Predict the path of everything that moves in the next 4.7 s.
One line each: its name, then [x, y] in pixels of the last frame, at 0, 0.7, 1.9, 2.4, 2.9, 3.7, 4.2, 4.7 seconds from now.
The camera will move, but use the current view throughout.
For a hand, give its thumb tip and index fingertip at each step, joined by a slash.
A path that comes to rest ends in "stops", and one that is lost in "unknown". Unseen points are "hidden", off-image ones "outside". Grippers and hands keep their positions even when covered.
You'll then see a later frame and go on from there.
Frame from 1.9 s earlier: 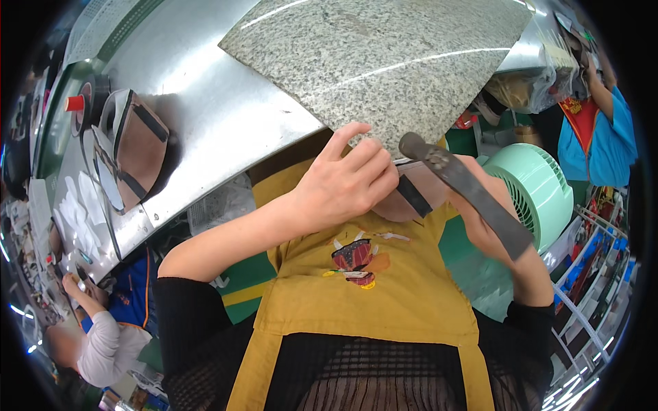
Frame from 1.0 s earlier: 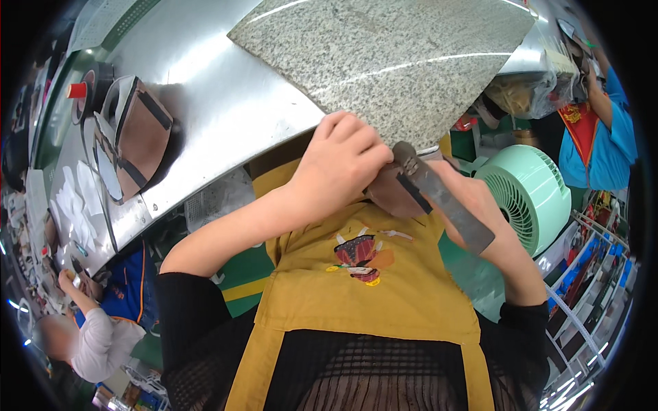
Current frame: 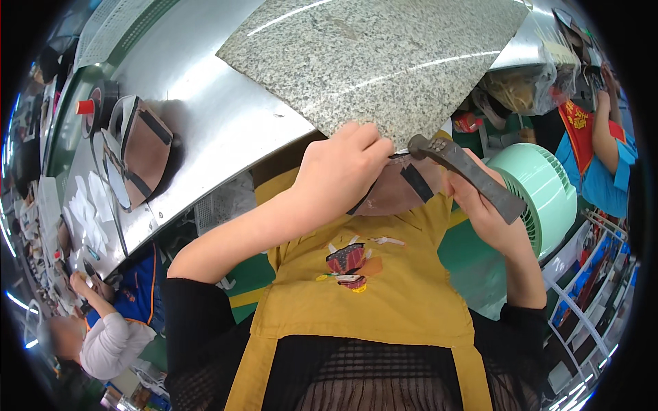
dark metal hammer: [468, 170] [441, 186] [433, 190] [441, 173] [426, 194] [468, 187] [439, 203] [435, 197]
brown leather shoe upper with black strips: [396, 187] [389, 190] [380, 191] [384, 190] [380, 193] [390, 194] [381, 197] [378, 198]
left hand: [377, 162]/[378, 156] [367, 167]/[376, 154] [352, 172]/[369, 156] [352, 176]/[371, 160] [357, 171]/[365, 161] [374, 173]/[376, 170] [363, 177]/[377, 166] [360, 176]/[373, 165]
right hand: [452, 183]/[440, 164] [434, 188]/[424, 166] [426, 203]/[415, 171] [430, 187]/[413, 162] [421, 203]/[407, 170] [448, 198]/[438, 172] [431, 215]/[423, 176] [428, 208]/[418, 178]

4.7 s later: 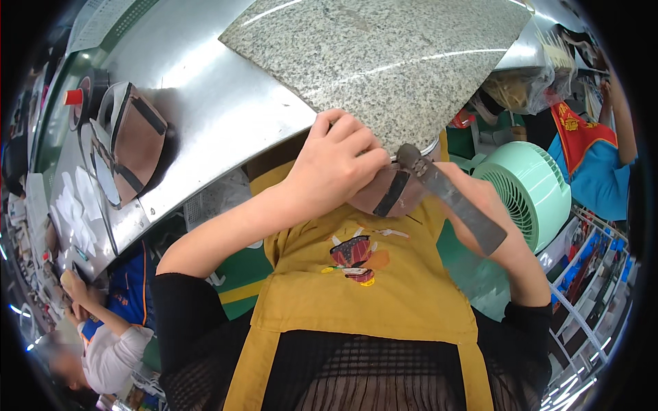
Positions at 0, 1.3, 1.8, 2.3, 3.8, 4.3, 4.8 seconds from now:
dark metal hammer: [445, 192] [462, 186] [493, 175] [464, 181] [453, 172] [447, 180] [494, 162]
brown leather shoe upper with black strips: [387, 191] [383, 193] [403, 205] [392, 186] [384, 188] [381, 189] [394, 194]
left hand: [368, 169]/[382, 158] [384, 169]/[385, 160] [404, 184]/[400, 171] [376, 163]/[390, 149] [364, 170]/[380, 158] [367, 160]/[370, 158] [397, 165]/[397, 161]
right hand: [438, 202]/[429, 172] [448, 190]/[441, 172] [472, 187]/[464, 166] [451, 190]/[444, 159] [440, 186]/[425, 162] [426, 197]/[425, 171] [470, 177]/[461, 161]

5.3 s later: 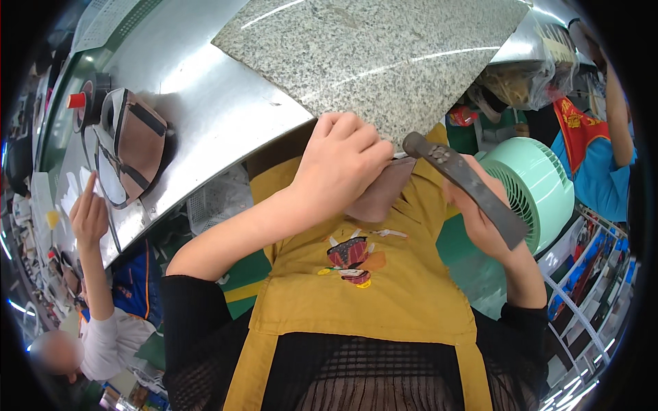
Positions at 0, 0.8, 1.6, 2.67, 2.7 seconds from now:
dark metal hammer: [468, 180] [449, 189] [460, 169] [479, 164] [473, 165]
brown leather shoe upper with black strips: [380, 189] [380, 192] [381, 213] [384, 183] [384, 182]
left hand: [377, 162]/[381, 154] [368, 168]/[374, 164] [379, 200]/[381, 189] [373, 159]/[392, 150] [373, 159]/[392, 150]
right hand: [449, 185]/[443, 173] [430, 196]/[422, 170] [420, 189]/[424, 172] [452, 174]/[444, 150] [452, 174]/[443, 152]

